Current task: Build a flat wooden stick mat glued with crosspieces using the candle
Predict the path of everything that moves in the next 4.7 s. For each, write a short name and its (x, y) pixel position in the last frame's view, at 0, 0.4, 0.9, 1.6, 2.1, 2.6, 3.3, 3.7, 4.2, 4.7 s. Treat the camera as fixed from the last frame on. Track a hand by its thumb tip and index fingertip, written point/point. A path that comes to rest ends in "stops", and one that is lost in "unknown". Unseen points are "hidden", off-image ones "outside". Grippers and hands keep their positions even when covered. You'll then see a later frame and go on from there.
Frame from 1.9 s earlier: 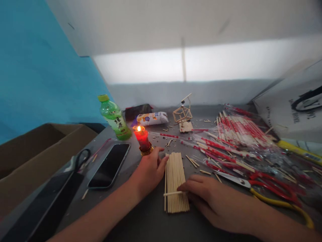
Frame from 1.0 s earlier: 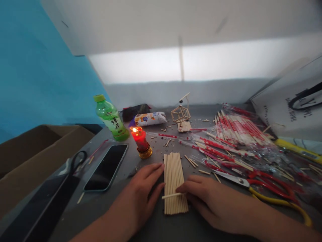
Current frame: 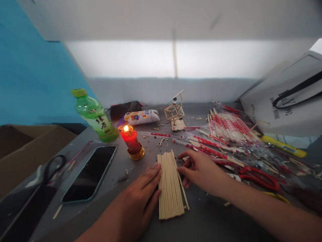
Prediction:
left hand: (158, 191)/(165, 172) (158, 191)/(165, 172) (158, 192)/(166, 171) (159, 190)/(166, 171) (158, 191)/(165, 172) (168, 217)/(167, 173) (170, 217)/(168, 174) (172, 220)/(172, 177) (183, 220)/(178, 164) (168, 193)/(178, 161)
right hand: (177, 169)/(176, 162) (179, 175)/(175, 167) (179, 173)/(171, 168) (180, 172)/(174, 164) (179, 173)/(174, 172) (188, 216)/(176, 173) (184, 215)/(176, 181) (182, 215)/(176, 180) (185, 224)/(171, 177) (181, 187)/(171, 166)

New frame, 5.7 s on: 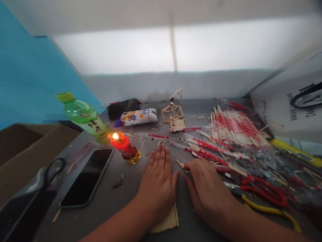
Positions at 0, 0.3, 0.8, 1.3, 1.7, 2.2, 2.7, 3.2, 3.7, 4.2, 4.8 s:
row of long wooden sticks: (164, 198) (165, 197) (164, 195) (166, 195) (165, 192) stops
left hand: (176, 171)/(170, 152) (175, 171)/(171, 153) (178, 172)/(170, 153) (168, 168)/(167, 149) (146, 221)/(162, 202) (151, 213)/(159, 193) (154, 214)/(157, 189) (153, 216)/(156, 189) (164, 229)/(157, 192) (164, 229)/(158, 187) (151, 227)/(159, 188)
right hand: (188, 176)/(183, 172) (184, 182)/(182, 184) (180, 214)/(182, 215) (184, 210)/(186, 215) (181, 207)/(182, 212) (181, 202)/(181, 211) (178, 201)/(170, 186) (177, 206)/(170, 190) (172, 221)/(172, 190) (172, 227)/(173, 193) (173, 215)/(169, 195)

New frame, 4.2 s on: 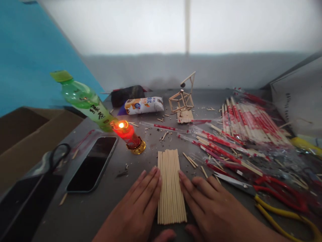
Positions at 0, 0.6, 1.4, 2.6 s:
left hand: (169, 220)/(164, 180) (156, 218)/(164, 180) (168, 221)/(175, 184) (159, 176)/(155, 182)
right hand: (178, 221)/(179, 186) (179, 208)/(175, 188) (193, 197)/(178, 190) (178, 193)/(166, 181)

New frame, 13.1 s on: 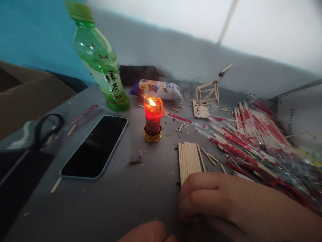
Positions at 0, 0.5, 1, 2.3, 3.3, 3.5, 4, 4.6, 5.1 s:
row of long wooden sticks: (191, 171) (191, 169) (200, 185) (195, 184) (196, 182) (195, 182) (196, 182) (199, 183) (195, 182)
small grayish glue stick stub: hidden hidden (211, 131) (201, 147) (197, 152) stops
right hand: (199, 216)/(177, 227) (195, 229)/(178, 223) (223, 129)/(222, 126) (209, 146)/(205, 144) (204, 148)/(200, 148) stops

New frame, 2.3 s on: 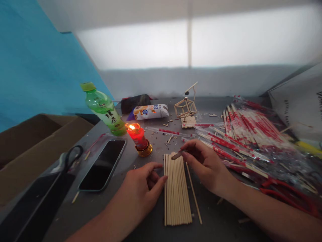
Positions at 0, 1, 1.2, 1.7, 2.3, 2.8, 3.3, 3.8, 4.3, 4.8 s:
row of long wooden sticks: (177, 189) (176, 187) (176, 188) (177, 187) (177, 187) (178, 188) (177, 185) (177, 184) stops
small grayish glue stick stub: (177, 155) (176, 160) (176, 160) (175, 160) (175, 160) (176, 160) (176, 159) (191, 138) (189, 142) (190, 141)
left hand: (168, 176)/(166, 170) (162, 189)/(169, 172) (163, 190)/(169, 174) (165, 205)/(170, 177) (165, 208)/(168, 186) (168, 216)/(171, 192) (181, 219)/(187, 198) (197, 222)/(195, 183) (179, 198)/(197, 178) (194, 216)/(192, 167)
right hand: (182, 153)/(182, 151) (181, 156)/(179, 156) (181, 157)/(179, 156) (181, 156)/(179, 156) (181, 156)/(179, 157) (180, 156)/(179, 157) (181, 154)/(180, 156) (200, 138)/(199, 137) (198, 140)/(196, 139) (199, 141)/(197, 139)

